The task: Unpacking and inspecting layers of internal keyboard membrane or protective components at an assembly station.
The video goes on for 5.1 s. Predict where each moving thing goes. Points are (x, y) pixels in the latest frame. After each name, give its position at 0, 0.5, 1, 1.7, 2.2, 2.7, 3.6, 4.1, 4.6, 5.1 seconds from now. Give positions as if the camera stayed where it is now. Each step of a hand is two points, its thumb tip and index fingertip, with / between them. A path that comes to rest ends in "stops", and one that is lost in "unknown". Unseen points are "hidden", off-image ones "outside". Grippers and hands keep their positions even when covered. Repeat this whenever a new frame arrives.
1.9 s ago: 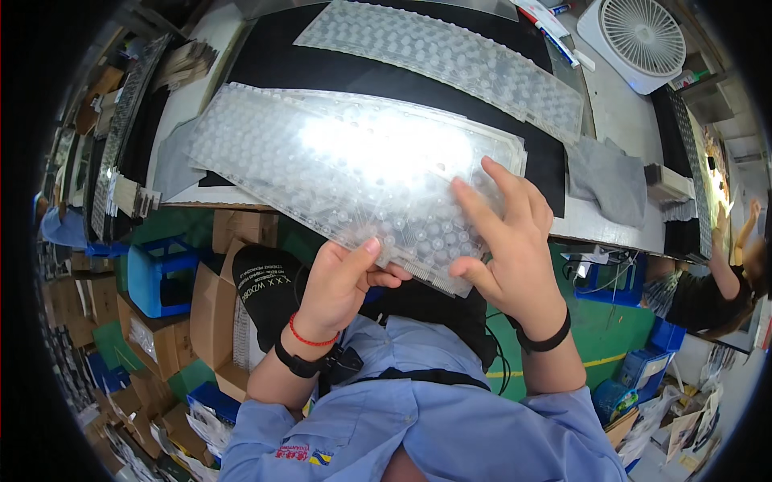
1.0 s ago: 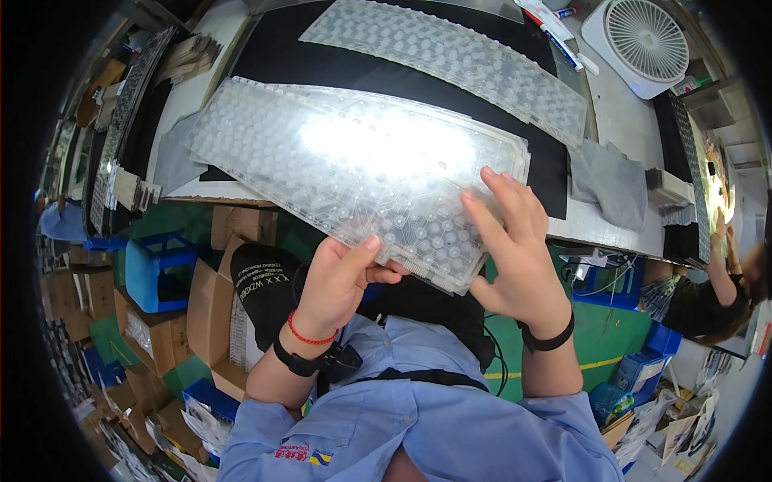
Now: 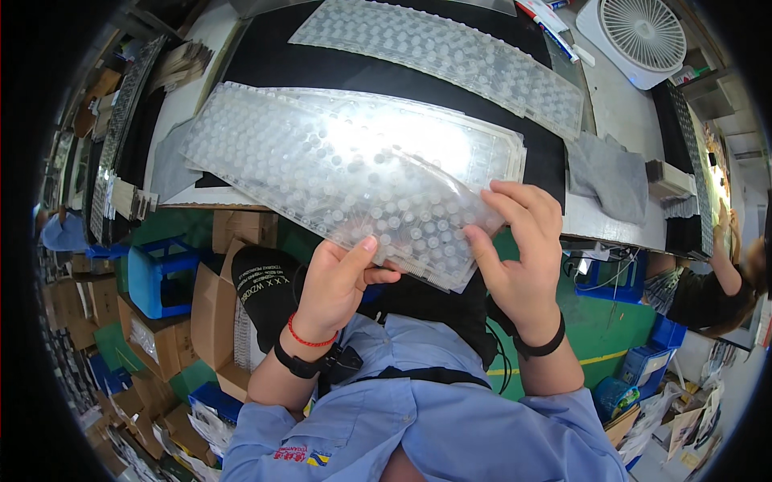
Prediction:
right hand: (474, 232)/(488, 198) (477, 220)/(484, 196) (463, 251)/(452, 224) (454, 198)/(464, 154) (461, 175)/(462, 142) (537, 200)/(529, 191) (458, 234)/(491, 197) (481, 225)/(488, 206) (446, 268)/(435, 249) (452, 219)/(456, 181)

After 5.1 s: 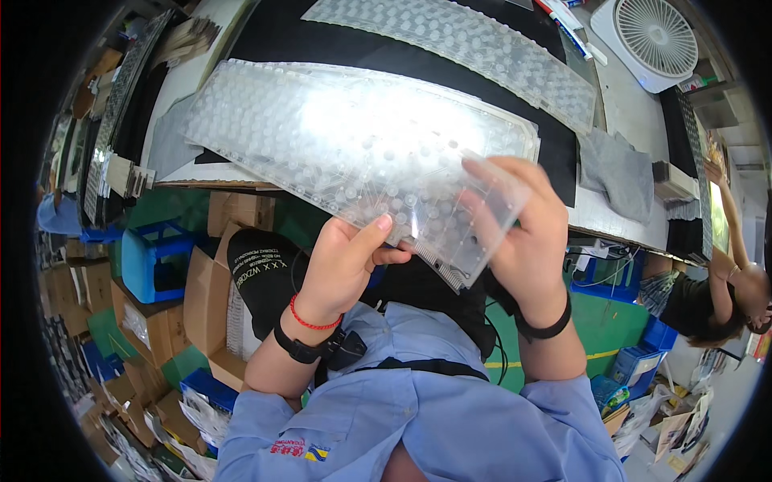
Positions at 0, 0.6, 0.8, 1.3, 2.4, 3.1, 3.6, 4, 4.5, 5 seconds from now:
translucent keyboard membrane sheet: (340, 159) (340, 155) (340, 154) (340, 153) (343, 150) (342, 149) (342, 150) (333, 143) (315, 136) (305, 138)
left hand: (384, 215)/(407, 210) (385, 216)/(409, 215) (385, 215)/(409, 214) (384, 215)/(408, 214) (353, 217)/(396, 229) (347, 199)/(395, 200) (355, 207)/(400, 203) (336, 262)/(390, 214) (313, 210)/(330, 183) (332, 209)/(348, 184)
right hand: (467, 204)/(474, 165) (467, 178)/(471, 127) (464, 174)/(469, 118) (529, 153)/(520, 130) (394, 286)/(369, 248) (479, 206)/(500, 174) (448, 238)/(498, 170) (380, 281)/(376, 218) (372, 276)/(343, 223) (354, 270)/(384, 168)

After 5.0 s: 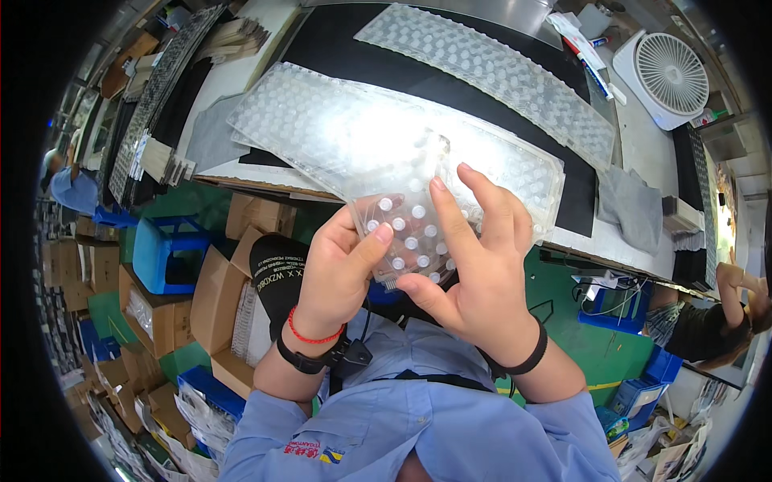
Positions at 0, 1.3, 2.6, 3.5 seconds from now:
translucent keyboard membrane sheet: (365, 154) (367, 157) (357, 157) (395, 160)
left hand: (383, 222)/(397, 202) (396, 226)/(416, 203) (405, 221)/(426, 207) (409, 217)/(426, 194)
right hand: (400, 279)/(439, 190) (462, 220)/(453, 178) (439, 148)/(418, 116) (485, 298)/(487, 276)

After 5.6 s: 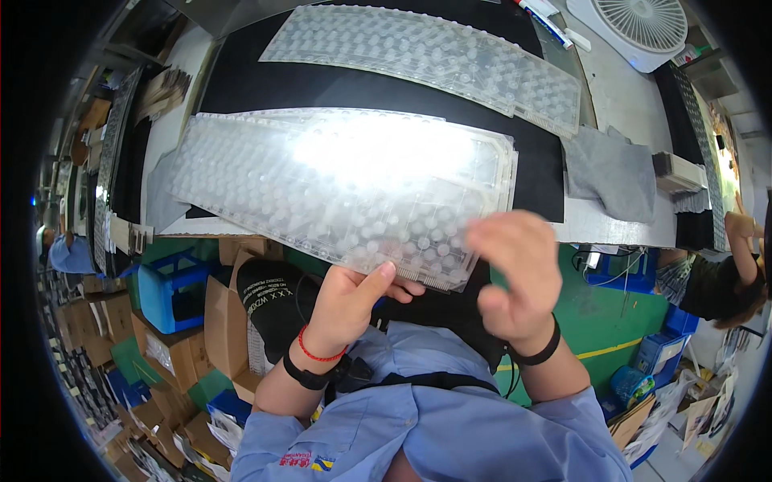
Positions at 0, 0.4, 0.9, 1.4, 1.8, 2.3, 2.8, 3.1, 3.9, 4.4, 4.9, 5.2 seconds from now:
translucent keyboard membrane sheet: (316, 205) (319, 202) (322, 201) (322, 201) (320, 202) (321, 220) (332, 286) (378, 283) (337, 229) (338, 229) (334, 224) (333, 224)
left hand: (388, 263)/(410, 255) (389, 264)/(412, 259) (388, 265)/(408, 260) (387, 267)/(406, 258) (386, 267)/(408, 258) (366, 304)/(382, 263) (340, 287)/(372, 233) (286, 295)/(319, 238) (287, 244)/(283, 207) (270, 240)/(286, 207) (272, 237)/(285, 208) (276, 239)/(273, 205)
right hand: (450, 283)/(460, 249) (470, 228)/(482, 199) (457, 229)/(477, 184) (446, 260)/(446, 233) (432, 275)/(437, 239) (430, 312)/(411, 289) (485, 362)/(479, 337) (512, 307)/(527, 264) (492, 257)/(491, 231) (487, 263)/(488, 245) (487, 271)/(475, 259) (468, 304)/(453, 287)

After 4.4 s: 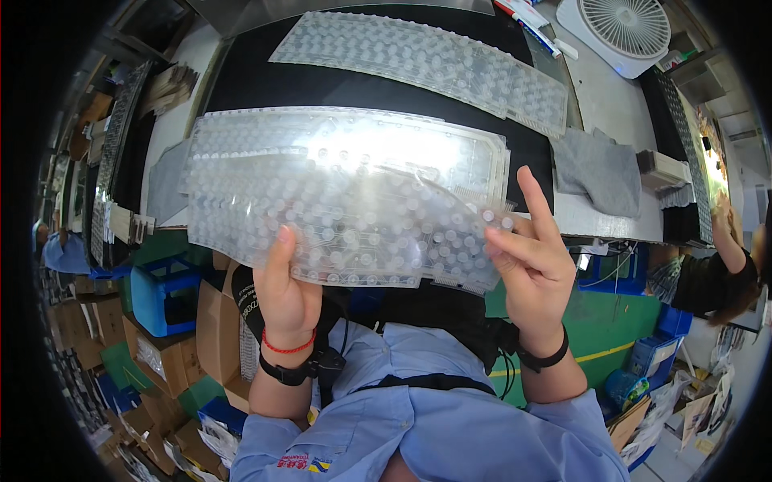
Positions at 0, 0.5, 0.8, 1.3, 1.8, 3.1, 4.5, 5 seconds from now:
translucent keyboard membrane sheet: (340, 223) (336, 219) (335, 219) (346, 230) (396, 204) (429, 57) stops
translucent keyboard membrane sheet: (347, 140) (347, 140) (347, 140) (347, 140) (347, 140) (347, 140) (321, 195) (322, 201)
left hand: (275, 230)/(291, 200) (278, 227)/(289, 201) (282, 229)/(278, 198) (292, 233)/(281, 197) (261, 219)/(265, 185) (331, 246)/(351, 247) (368, 237)/(398, 241) (362, 250)/(390, 253)
right hand: (484, 251)/(486, 231) (485, 259)/(474, 244) (468, 290)/(454, 269) (498, 264)/(526, 232) (551, 231)/(561, 198) (546, 135)/(572, 100) (462, 241)/(454, 213) (454, 277)/(442, 254)

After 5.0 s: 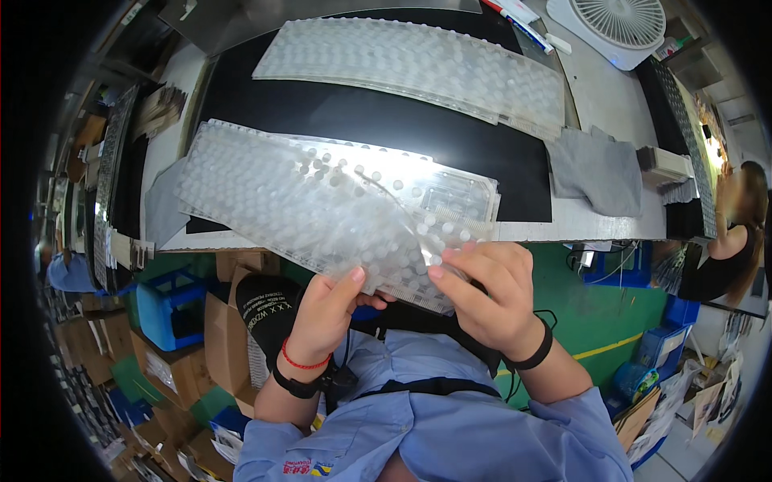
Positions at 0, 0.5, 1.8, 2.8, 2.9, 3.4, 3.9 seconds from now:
translucent keyboard membrane sheet: (316, 217) (319, 235) (321, 241) (317, 254) (324, 279) (375, 254) (341, 242)
left hand: (357, 267)/(387, 267) (392, 309)/(406, 275) (393, 323)/(405, 280) (401, 363)/(405, 288) (390, 344)/(407, 280) (298, 291)/(305, 237) (291, 266)/(271, 234)
right hand: (450, 291)/(436, 271) (439, 313)/(426, 307) (446, 316)/(431, 311) (448, 344)/(433, 332) (461, 369)/(456, 361) (546, 257)/(546, 225) (482, 259)/(475, 249)

